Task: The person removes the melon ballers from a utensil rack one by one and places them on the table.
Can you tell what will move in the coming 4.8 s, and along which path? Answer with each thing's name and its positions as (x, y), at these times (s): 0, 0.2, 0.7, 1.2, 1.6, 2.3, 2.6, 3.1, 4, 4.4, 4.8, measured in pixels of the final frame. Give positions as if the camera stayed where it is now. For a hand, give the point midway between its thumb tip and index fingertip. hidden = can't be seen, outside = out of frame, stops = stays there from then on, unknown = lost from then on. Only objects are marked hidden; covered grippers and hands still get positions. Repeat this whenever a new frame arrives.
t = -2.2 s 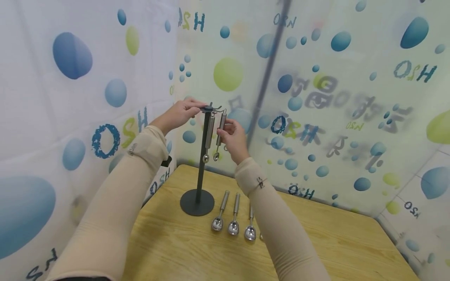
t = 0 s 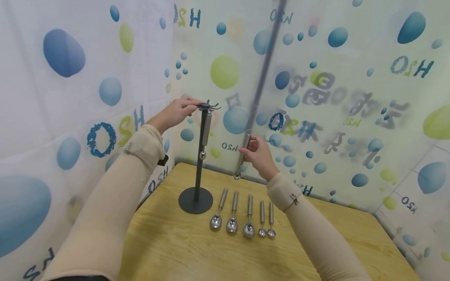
small steel melon baller: (243, 155) (244, 155) (251, 157) (259, 162) (265, 167) (269, 171) (271, 172) (275, 176) (278, 181) (279, 184) (282, 189)
right hand: (238, 143) (239, 144) (245, 146) (254, 152) (261, 156) (264, 162) (267, 164) (270, 167) (274, 173) (275, 175) (277, 177)

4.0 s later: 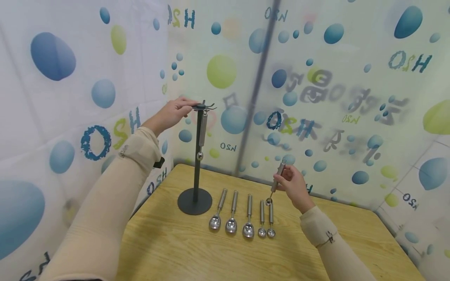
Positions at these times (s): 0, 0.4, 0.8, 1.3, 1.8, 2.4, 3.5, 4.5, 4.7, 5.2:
small steel melon baller: (276, 181) (278, 183) (282, 188) (284, 195) (286, 199) (287, 203) (283, 212) (279, 217) (279, 219) (280, 223)
right hand: (272, 173) (273, 175) (276, 177) (277, 182) (281, 184) (281, 190) (278, 200) (276, 209) (276, 210) (280, 202)

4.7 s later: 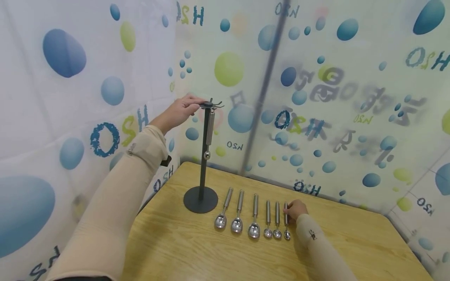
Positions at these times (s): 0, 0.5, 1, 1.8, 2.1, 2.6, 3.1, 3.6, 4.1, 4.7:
small steel melon baller: (286, 220) (287, 232) stops
right hand: (282, 211) (287, 202) (277, 177) (244, 145) (235, 136) (218, 126) (208, 122) stops

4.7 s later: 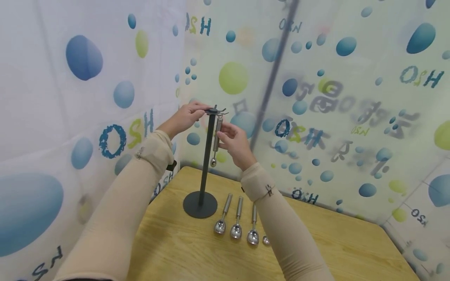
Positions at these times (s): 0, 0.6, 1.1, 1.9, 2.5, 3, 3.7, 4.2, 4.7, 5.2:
small steel melon baller: (217, 140) (225, 143) (235, 146) (243, 157) (250, 159) (255, 164) (262, 168) (266, 170) (272, 170) (277, 175)
right hand: (213, 128) (222, 131) (232, 135) (237, 143) (244, 148) (250, 152) (257, 157) (261, 159) (267, 160) (273, 164)

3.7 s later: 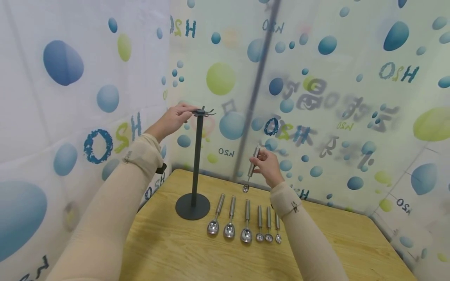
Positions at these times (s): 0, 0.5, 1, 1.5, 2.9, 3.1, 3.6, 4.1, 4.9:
small steel melon baller: (252, 167) (256, 168) (261, 169) (267, 173) (281, 184) (283, 185) (286, 192) (290, 197) (294, 204)
right hand: (247, 157) (251, 158) (256, 159) (263, 162) (277, 173) (279, 174) (282, 179) (284, 185) (288, 194)

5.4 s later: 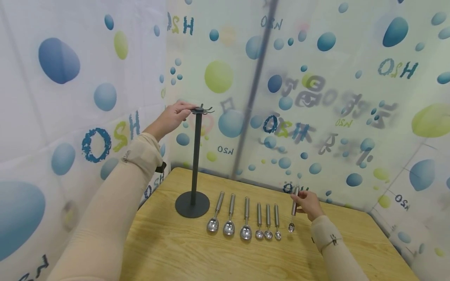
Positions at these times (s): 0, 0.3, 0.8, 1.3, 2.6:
small steel melon baller: (294, 208) (293, 211) (290, 215) (289, 216) (287, 222)
right hand: (288, 197) (287, 200) (283, 203) (282, 205) (281, 212)

